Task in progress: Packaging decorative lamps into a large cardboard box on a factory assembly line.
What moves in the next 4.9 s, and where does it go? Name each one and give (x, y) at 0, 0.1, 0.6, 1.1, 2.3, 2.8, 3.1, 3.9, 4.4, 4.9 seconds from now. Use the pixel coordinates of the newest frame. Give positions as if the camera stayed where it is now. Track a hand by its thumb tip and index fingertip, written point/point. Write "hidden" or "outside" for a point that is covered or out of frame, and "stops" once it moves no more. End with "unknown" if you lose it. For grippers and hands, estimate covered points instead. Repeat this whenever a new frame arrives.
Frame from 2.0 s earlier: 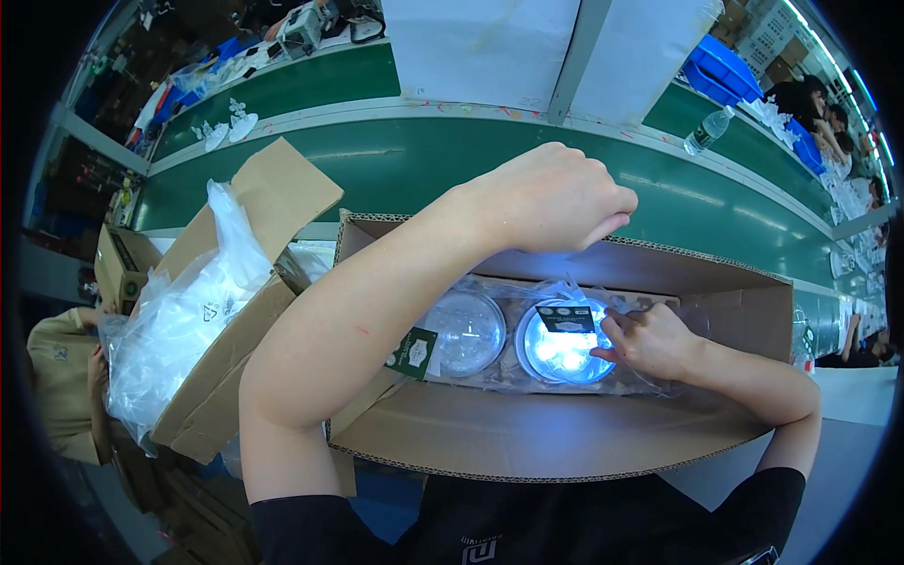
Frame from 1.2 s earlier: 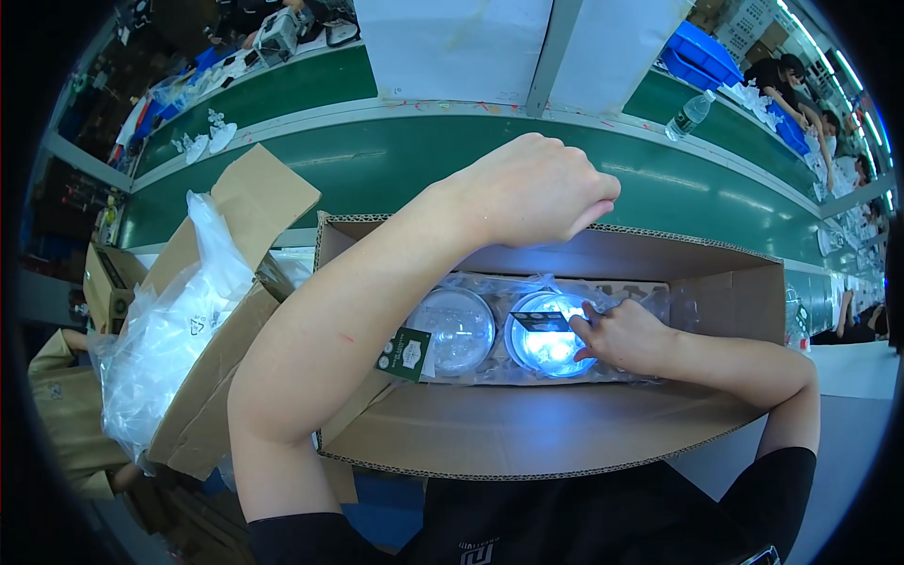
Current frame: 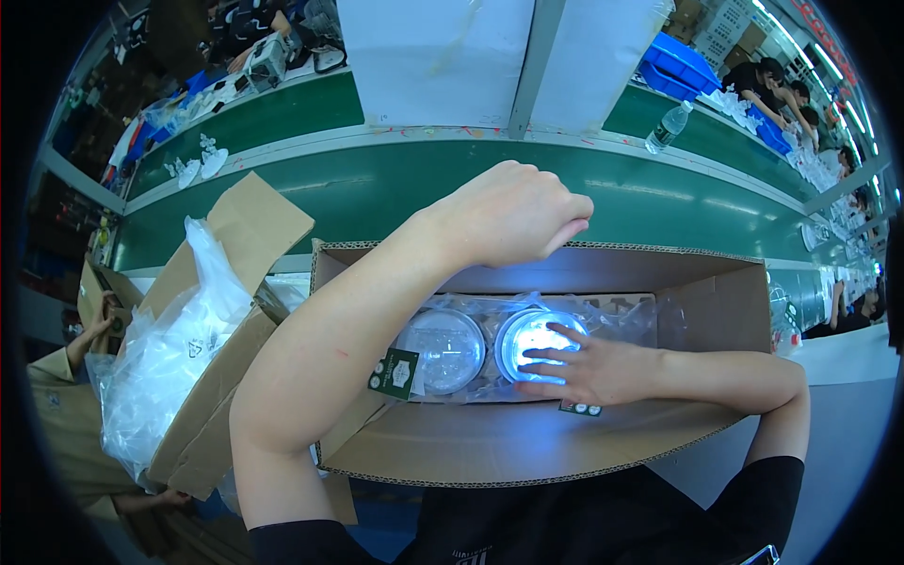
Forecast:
left hand: (577, 226)/(560, 225) (572, 227)/(554, 227) (557, 234)/(545, 233) (539, 216)/(538, 222) (553, 226)/(549, 231) (556, 225)/(552, 230) (553, 225)/(549, 228) (559, 229)/(553, 229) (576, 240)/(581, 233) (589, 269)/(611, 226)
right hand: (565, 394)/(528, 387) (580, 379)/(545, 360) (613, 335)/(604, 312) (609, 326)/(604, 311) (660, 325)/(654, 315) (620, 333)/(606, 305) (610, 328)/(602, 315) (641, 358)/(632, 345) (652, 282)/(659, 243) (652, 284)/(659, 235)

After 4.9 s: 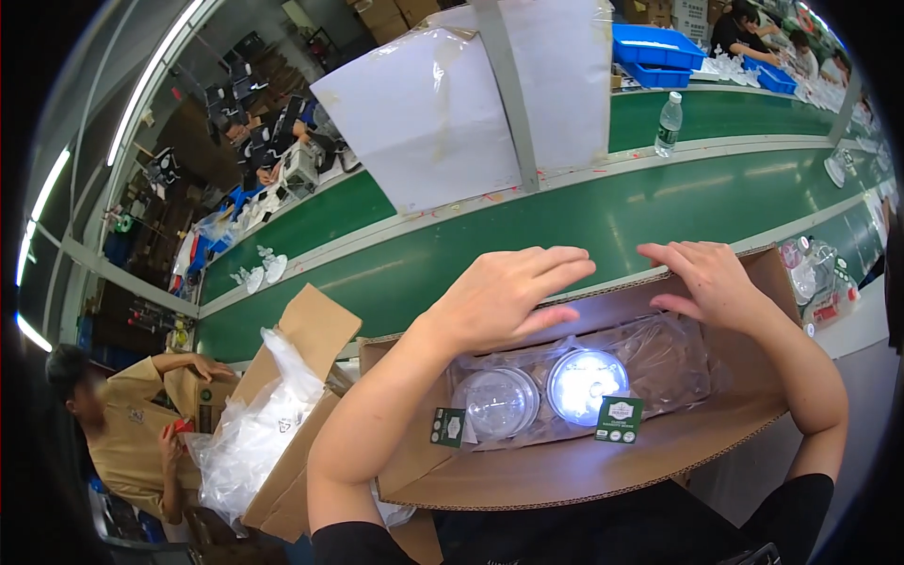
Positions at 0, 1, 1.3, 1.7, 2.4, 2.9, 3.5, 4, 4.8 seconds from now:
left hand: (571, 314)/(585, 270) (573, 356)/(606, 292) (570, 359)/(600, 292) (574, 364)/(598, 297) (565, 344)/(592, 274) (563, 335)/(598, 273) (570, 338)/(603, 277) (567, 340)/(603, 279) (563, 344)/(602, 283)
right hand: (658, 304)/(650, 256) (637, 335)/(617, 275) (629, 339)/(613, 281) (630, 346)/(614, 282) (622, 322)/(606, 256) (626, 319)/(603, 257) (628, 325)/(605, 266) (633, 324)/(610, 267) (636, 327)/(612, 270)

